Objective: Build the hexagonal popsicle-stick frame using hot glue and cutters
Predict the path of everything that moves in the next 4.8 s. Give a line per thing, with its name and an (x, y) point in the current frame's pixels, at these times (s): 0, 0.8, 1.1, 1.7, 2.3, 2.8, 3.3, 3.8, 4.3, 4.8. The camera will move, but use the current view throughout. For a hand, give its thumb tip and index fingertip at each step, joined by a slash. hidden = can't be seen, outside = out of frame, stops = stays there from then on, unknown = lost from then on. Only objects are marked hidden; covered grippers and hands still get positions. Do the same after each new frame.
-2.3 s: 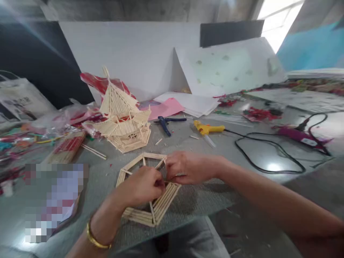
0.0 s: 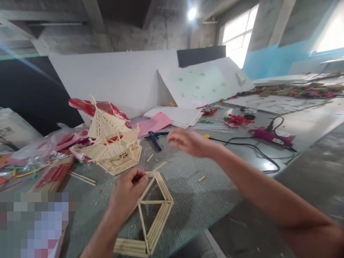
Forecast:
blue-handled cutters: (155, 138) (156, 136) (164, 138) (163, 173) (160, 173) (160, 174) (157, 174) (160, 169) (162, 160) (160, 156)
short wooden stick: (155, 170) (135, 157) (134, 156) (136, 158) (133, 157) (134, 161) (132, 162) (133, 163) hidden hidden
left hand: (147, 176)/(146, 181) (130, 165)/(132, 168) (128, 165)/(130, 168) (132, 166)/(133, 167) (130, 165)/(129, 162) (129, 166)/(128, 160) (130, 166)/(129, 159) (132, 165)/(130, 158) (140, 162)/(142, 166) (141, 157)/(142, 164)
right hand: (172, 143)/(170, 143) (153, 139)/(155, 136) (172, 144)/(171, 144) (173, 181)/(172, 180) (169, 181)/(170, 180) (171, 182)/(171, 182) (168, 181)/(170, 184) (167, 175)/(173, 178) (166, 171)/(172, 167) (159, 165)/(169, 164)

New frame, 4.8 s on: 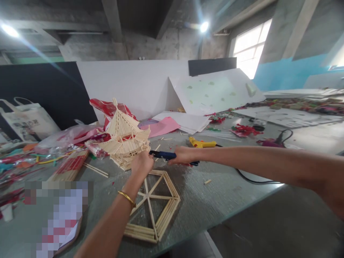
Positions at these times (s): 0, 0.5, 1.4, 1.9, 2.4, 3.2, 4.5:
short wooden stick: hidden hidden (151, 169) (143, 180) (145, 176) (158, 205) (158, 210)
wooden stick offcut: hidden hidden hidden hidden (178, 132) (157, 163) (157, 163)
left hand: (152, 156)/(152, 163) (150, 157)/(149, 160) (153, 170)/(152, 173) (143, 185)/(144, 184) (145, 177)/(146, 181) (164, 194)/(163, 201) (166, 199)/(164, 206)
right hand: (168, 165)/(178, 166) (169, 167)/(179, 166) (185, 129)/(189, 129) unknown

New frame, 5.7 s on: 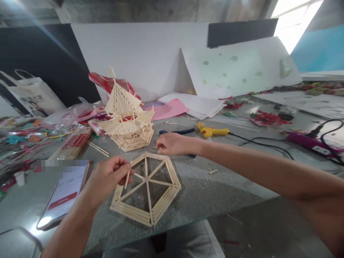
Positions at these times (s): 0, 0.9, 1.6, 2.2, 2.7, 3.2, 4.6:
hexagonal wooden stick frame: (147, 186) (152, 167) (149, 169) (155, 160) (154, 185) (149, 167) (150, 160)
short wooden stick: (127, 178) hidden hidden hidden (111, 166) hidden hidden
right hand: (160, 153)/(160, 151) (165, 144)/(164, 137) (177, 160)/(177, 155) (179, 178)/(187, 187) (172, 184)/(163, 169) (175, 174)/(172, 164) (170, 183)/(165, 181)

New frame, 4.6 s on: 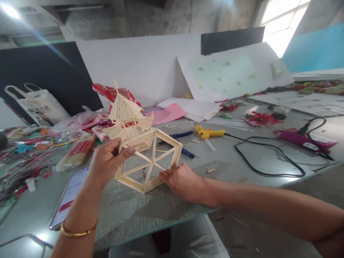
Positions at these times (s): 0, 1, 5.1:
hexagonal wooden stick frame: (151, 162) (152, 161) (153, 200)
right hand: (170, 182)/(166, 180) (171, 183)/(162, 177) (182, 187)/(174, 180)

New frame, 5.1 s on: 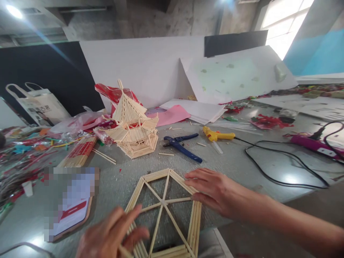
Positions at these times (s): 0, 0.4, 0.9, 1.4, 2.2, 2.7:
short wooden stick: hidden (153, 169) (154, 170) (160, 172) (160, 172) (155, 170)
right hand: (194, 197)/(184, 188) (178, 189)/(175, 185) (177, 190)/(174, 186) (176, 183)/(170, 180) (174, 182)/(170, 181) (176, 177)/(171, 177)

